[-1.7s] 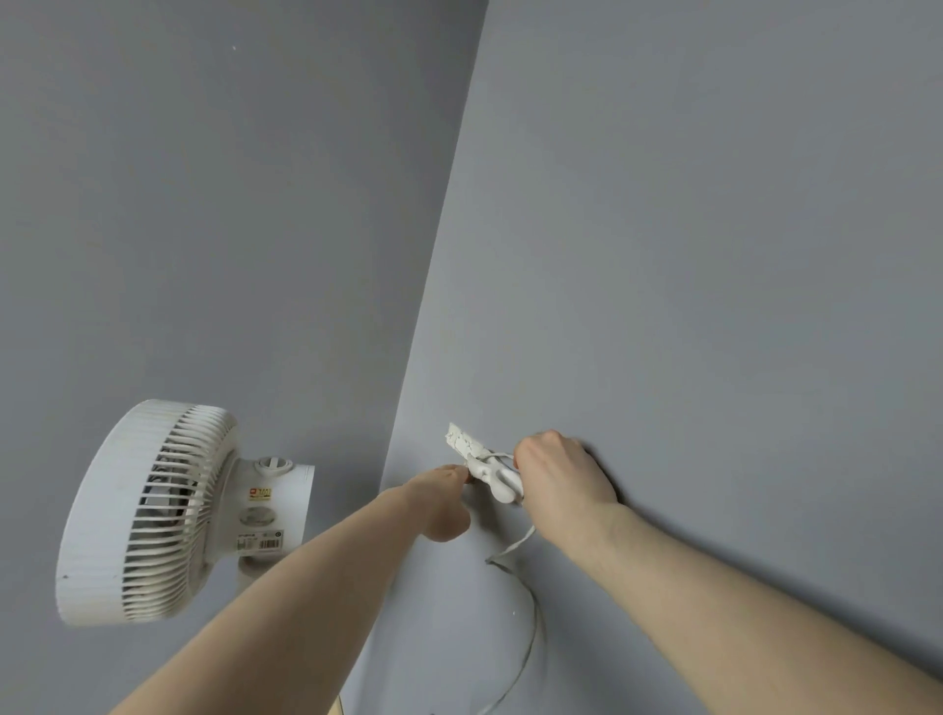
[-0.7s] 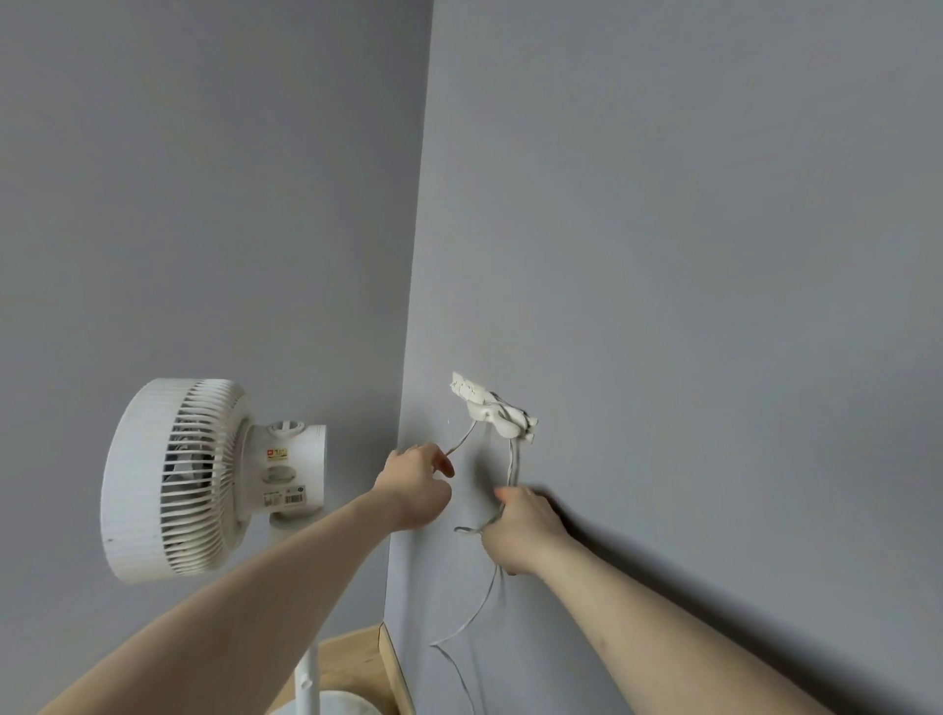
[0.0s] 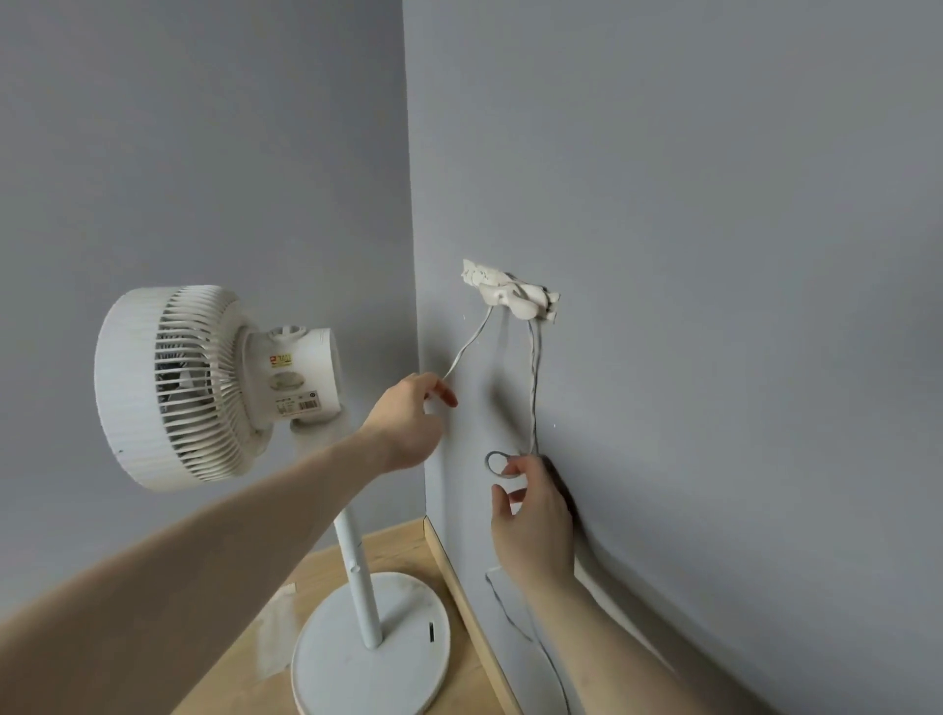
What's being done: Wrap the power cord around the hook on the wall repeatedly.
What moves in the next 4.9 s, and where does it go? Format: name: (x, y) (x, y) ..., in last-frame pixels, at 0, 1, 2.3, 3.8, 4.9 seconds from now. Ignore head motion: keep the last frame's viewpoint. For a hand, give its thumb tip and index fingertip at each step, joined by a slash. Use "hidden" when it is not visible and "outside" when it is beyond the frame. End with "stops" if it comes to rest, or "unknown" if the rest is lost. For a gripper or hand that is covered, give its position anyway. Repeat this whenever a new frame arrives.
white power cord: (533, 435) (524, 417) (486, 398) (468, 210) outside
left hand: (416, 419)/(452, 404) (412, 402)/(449, 387) (463, 375)/(495, 380) (447, 193)/(440, 193) outside
right hand: (501, 489)/(503, 470) (505, 461)/(488, 466) (451, 444)/(453, 444) (514, 411)/(516, 367) (518, 456)/(531, 406)

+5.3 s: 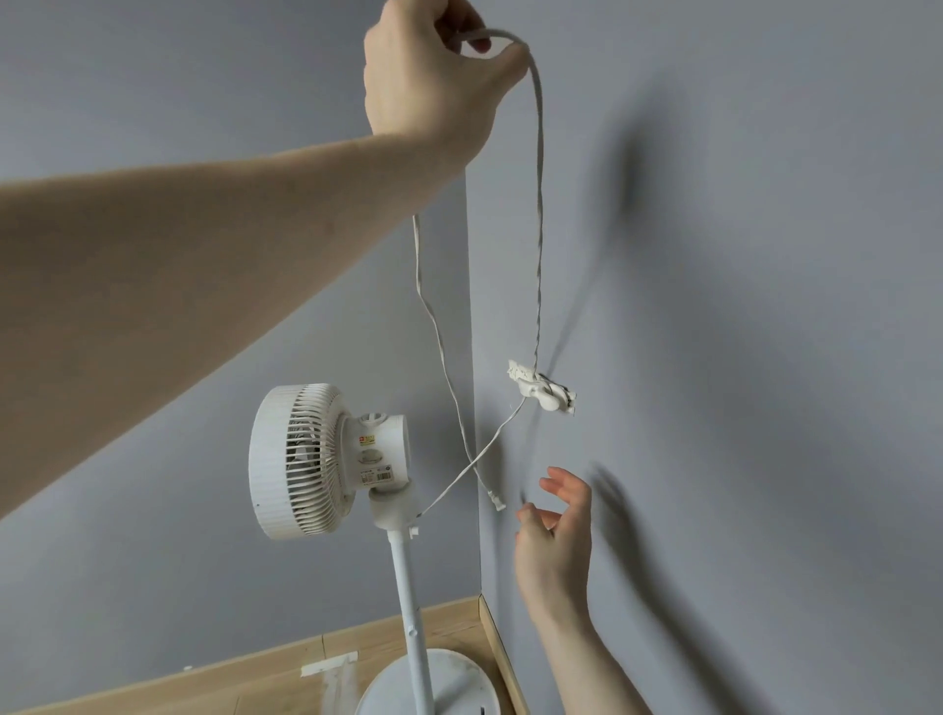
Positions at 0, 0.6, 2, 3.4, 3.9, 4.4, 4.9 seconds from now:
white power cord: (539, 147) (599, 226) (620, 409) (558, 452) (549, 446) (516, 432) (508, 365)
left hand: (514, 48)/(481, 44) (611, 145)/(503, 153) (537, 430)/(548, 367) (483, 433)/(494, 396) (475, 442)/(499, 448) (485, 440)/(508, 432) (498, 359)/(506, 340)
right hand: (532, 508)/(543, 471) (550, 452)/(579, 410) (634, 461)/(606, 420) (529, 484)/(538, 490) (517, 455)/(516, 448) (513, 441)/(512, 432) (516, 442)/(522, 421)

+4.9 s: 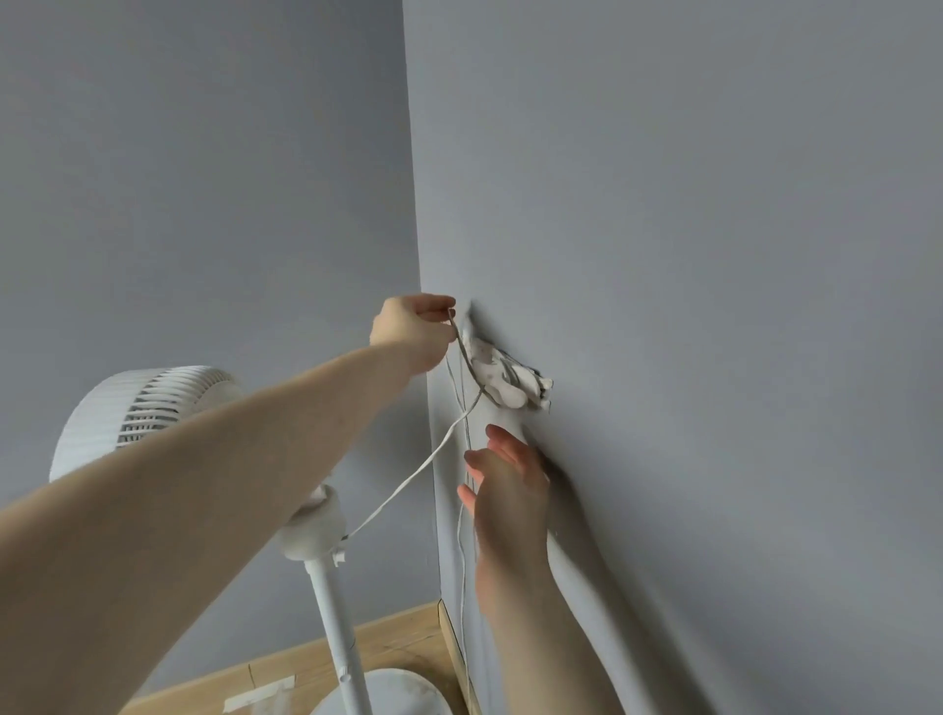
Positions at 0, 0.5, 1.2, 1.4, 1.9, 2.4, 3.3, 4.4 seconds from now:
white power cord: (460, 339) (466, 303) (471, 310) (477, 298) (500, 269) (436, 227) outside hidden
left hand: (445, 331)/(457, 303) (450, 276)/(463, 271) (465, 287)/(445, 287) (471, 275)/(458, 280) (490, 229)/(473, 236) (406, 189)/(388, 183) outside unknown
right hand: (463, 457)/(474, 422) (487, 465)/(505, 424) (487, 450)/(506, 403) (485, 444)/(511, 390) (477, 442)/(513, 384) (475, 459)/(507, 400) (420, 482)/(452, 425) unknown

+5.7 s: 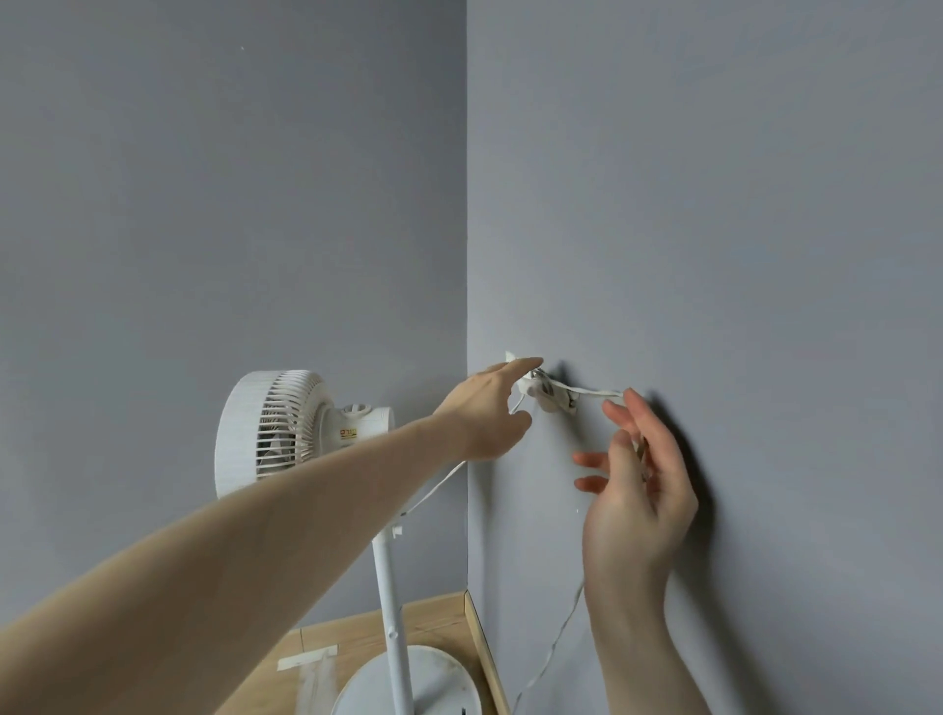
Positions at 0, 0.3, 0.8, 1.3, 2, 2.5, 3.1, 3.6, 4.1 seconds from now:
white power cord: (601, 394) (596, 424) (572, 440) (571, 443) (557, 440) (553, 433) (511, 415) (498, 421) (513, 334)
left hand: (517, 413)/(536, 358) (528, 393)/(545, 371) (531, 394)/(554, 367) (528, 434)/(561, 367) (544, 403)/(551, 392) (482, 395)/(513, 371) (495, 436)/(514, 434) (485, 391)/(501, 364) (500, 312)/(512, 311)
right hand: (631, 441)/(631, 393) (589, 477)/(609, 430) (540, 503)/(576, 464) (559, 490)/(578, 458) (503, 504)/(531, 452) (505, 483)/(539, 440) (495, 427)/(512, 394) (507, 445)/(513, 412) (525, 453)/(539, 413)

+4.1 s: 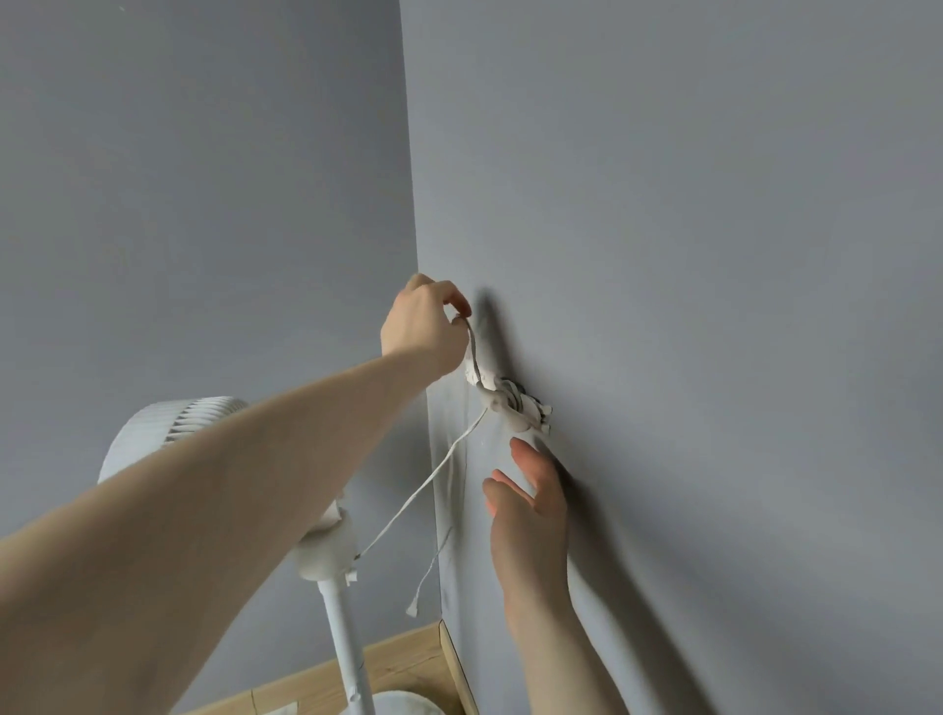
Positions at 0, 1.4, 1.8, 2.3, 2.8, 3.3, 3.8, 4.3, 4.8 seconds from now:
white power cord: (471, 339) (480, 435) (485, 423) (486, 353) (474, 266) (486, 140) (558, 106) (619, 404) (593, 485)
left hand: (454, 315)/(468, 312) (473, 453)/(490, 441) (475, 422)/(485, 420) (472, 347)/(470, 345) (449, 233)/(436, 234) (449, 58)/(436, 49) outside (577, 362)/(534, 372) (473, 440)/(488, 396)
right hand: (493, 486)/(507, 435) (468, 458)/(474, 415) (466, 455)/(466, 405) (485, 469)/(496, 426) (511, 482)/(515, 443) (520, 503)/(529, 456) (514, 499)/(530, 449) (541, 455)/(556, 393) (604, 496)/(580, 452)

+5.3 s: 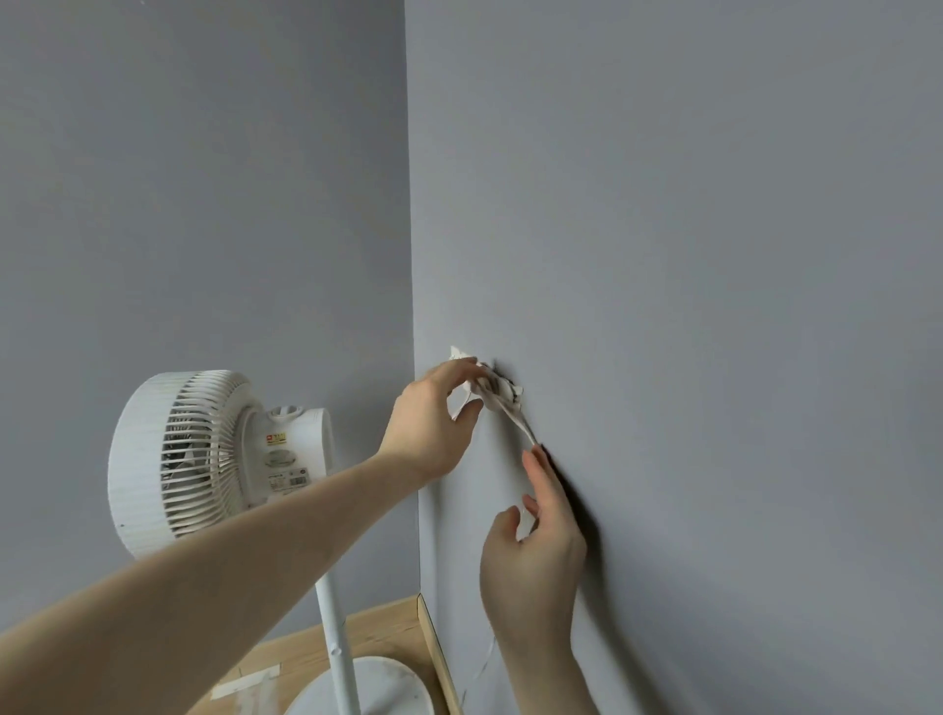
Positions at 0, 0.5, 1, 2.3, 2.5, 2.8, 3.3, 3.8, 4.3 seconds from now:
white power cord: (528, 433) (515, 434) (503, 442) (463, 349) (465, 331) (461, 293) (454, 238) (511, 238) (557, 427)
left hand: (475, 401)/(484, 374) (492, 403)/(502, 369) (475, 398)/(490, 373) (457, 337)/(451, 337) (453, 316)/(441, 319) (444, 267)/(432, 265) (421, 182)/(414, 182) (480, 183)/(462, 185) (479, 428)/(487, 453)
right hand: (521, 513)/(530, 448) (474, 532)/(502, 455) (456, 499)/(491, 455) (472, 443)/(474, 415) (478, 443)/(482, 412) (489, 456)/(494, 421) (496, 456)/(504, 420) (489, 445)/(512, 393) (538, 432)/(536, 362)

